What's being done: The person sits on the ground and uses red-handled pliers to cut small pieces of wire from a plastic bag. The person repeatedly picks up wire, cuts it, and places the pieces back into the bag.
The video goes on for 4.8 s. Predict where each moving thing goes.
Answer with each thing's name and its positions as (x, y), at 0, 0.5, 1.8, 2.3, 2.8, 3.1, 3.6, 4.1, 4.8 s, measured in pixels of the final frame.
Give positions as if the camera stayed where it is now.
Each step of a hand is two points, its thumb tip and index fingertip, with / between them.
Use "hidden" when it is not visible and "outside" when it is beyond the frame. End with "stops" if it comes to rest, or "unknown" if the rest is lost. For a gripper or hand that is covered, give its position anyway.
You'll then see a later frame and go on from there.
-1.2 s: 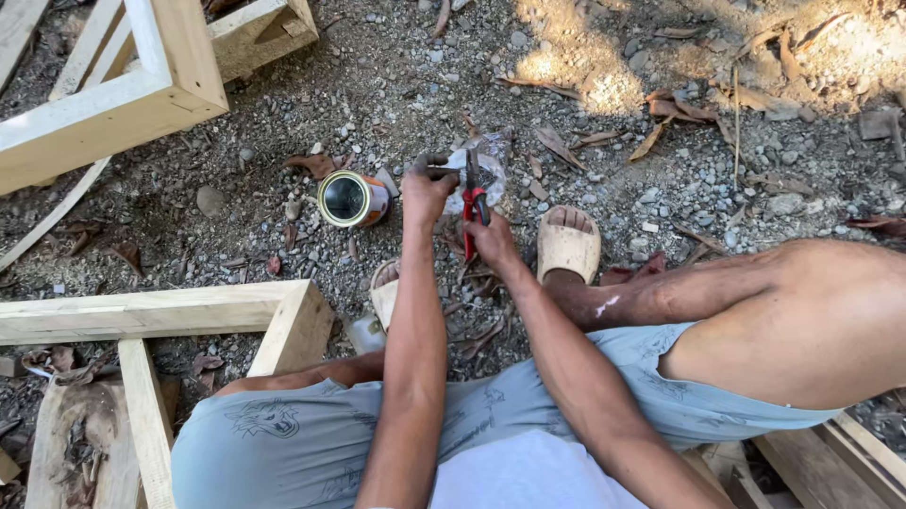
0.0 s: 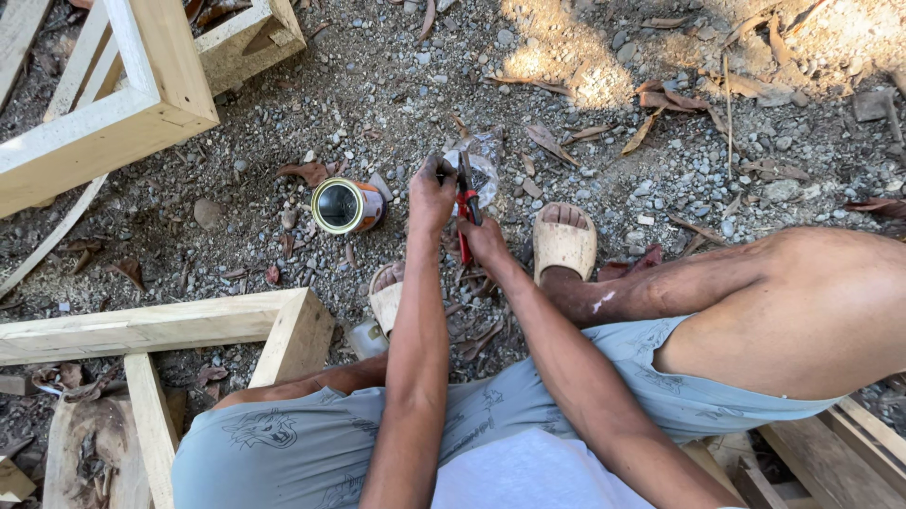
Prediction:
red-handled pliers: (466, 206) (480, 210) (514, 223) (516, 225) (523, 213) (539, 208) (554, 205) (541, 219) (529, 222)
left hand: (450, 175)/(448, 172) (460, 179)/(458, 174) (346, 216)/(336, 213) (348, 213)/(332, 212) (411, 194)/(406, 192) (410, 206)/(405, 198) (467, 201)/(464, 197) (479, 235)/(476, 238) (481, 227)/(481, 220)
right hand: (460, 218)/(457, 226) (470, 218)/(469, 240) (507, 218)/(499, 225) (508, 219)/(499, 225) (518, 215)/(510, 220) (538, 206)/(535, 212) (543, 202)/(535, 207) (534, 214)/(535, 215) (524, 215)/(519, 220)

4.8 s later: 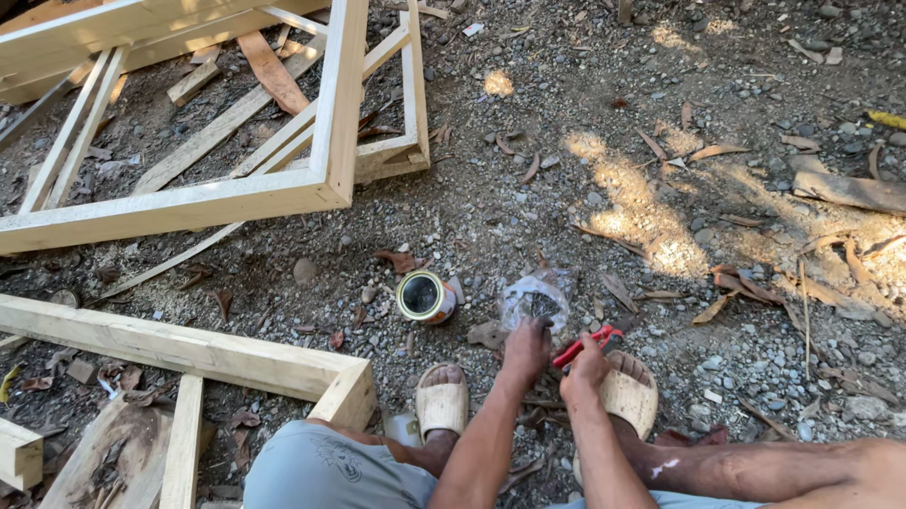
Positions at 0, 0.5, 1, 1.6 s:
red-handled pliers: (592, 341) (548, 324) (543, 323) (589, 330)
left hand: (547, 333)/(547, 326) (534, 297)/(531, 291) (534, 297)/(532, 287) (558, 327)/(562, 319)
right hand: (588, 333)/(582, 336) (537, 337)/(536, 338) (534, 338)/(533, 336) (571, 329)/(578, 328)

